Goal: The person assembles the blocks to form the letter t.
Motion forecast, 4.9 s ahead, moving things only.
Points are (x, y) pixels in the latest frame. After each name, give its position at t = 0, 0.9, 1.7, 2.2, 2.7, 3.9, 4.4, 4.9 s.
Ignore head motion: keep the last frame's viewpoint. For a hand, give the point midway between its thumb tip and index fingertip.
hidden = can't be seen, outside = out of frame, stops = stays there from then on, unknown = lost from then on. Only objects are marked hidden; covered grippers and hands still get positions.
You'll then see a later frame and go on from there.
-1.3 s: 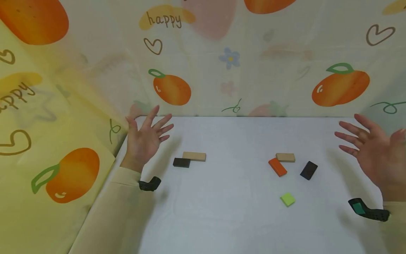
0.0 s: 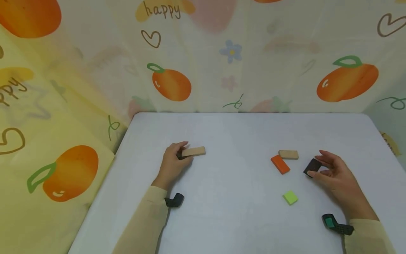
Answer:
long light wooden block: (194, 151) (194, 153) (210, 151) (221, 153) (229, 161) stops
dark brown block: (312, 167) (312, 167) (313, 166) (312, 166) (311, 166) (308, 163) (288, 155) (257, 150)
left hand: (187, 150) (190, 152) (206, 150) (217, 153) (226, 160) (222, 164) stops
right hand: (309, 160) (304, 164) (305, 164) (305, 164) (303, 164) (306, 164) (287, 157) (256, 152)

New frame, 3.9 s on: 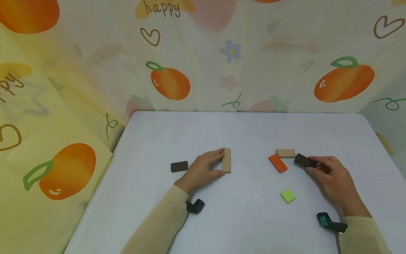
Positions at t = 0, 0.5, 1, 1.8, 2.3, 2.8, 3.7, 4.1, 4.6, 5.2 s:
dark brown block: (305, 162) (286, 154) (255, 149) (238, 145) stops
dark brown block: (180, 167) (180, 167) (180, 167) (180, 167) (180, 167) (180, 167) (180, 167) (180, 166) (179, 161) (181, 157)
left hand: (221, 162) (222, 163) (222, 163) (222, 163) (222, 163) (221, 160) (175, 140) (177, 159) (177, 161) (179, 158)
right hand: (303, 164) (285, 156) (255, 151) (236, 146) stops

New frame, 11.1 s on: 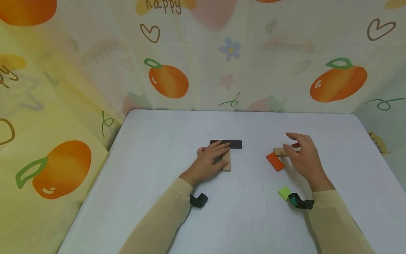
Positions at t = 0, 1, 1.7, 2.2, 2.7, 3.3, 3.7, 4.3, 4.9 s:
short light wooden block: (282, 152) (290, 151) (289, 149) (281, 143) (263, 137) (244, 132) (236, 131) (230, 132) (226, 133)
right hand: (281, 139) (284, 149) (285, 148) (276, 143) (259, 136) (240, 130) (231, 130) (229, 130) (225, 131)

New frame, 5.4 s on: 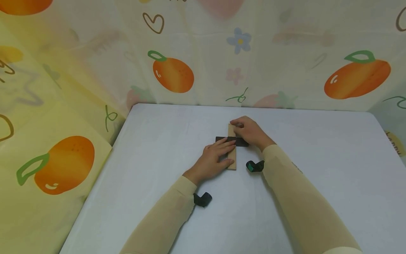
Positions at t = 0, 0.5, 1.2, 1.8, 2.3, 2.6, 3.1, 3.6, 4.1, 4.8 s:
right hand: (229, 126) (229, 126) (229, 126) (231, 117) (245, 109) (256, 115) (272, 140) (287, 161) (285, 187) (286, 194)

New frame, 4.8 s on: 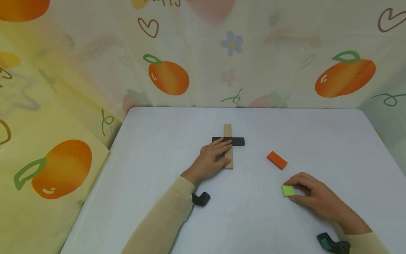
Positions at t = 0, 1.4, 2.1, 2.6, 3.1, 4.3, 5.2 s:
lime green square block: (288, 190) (239, 181) (235, 175) (234, 174) stops
right hand: (282, 191) (234, 181) (232, 177) (233, 176) (231, 176) stops

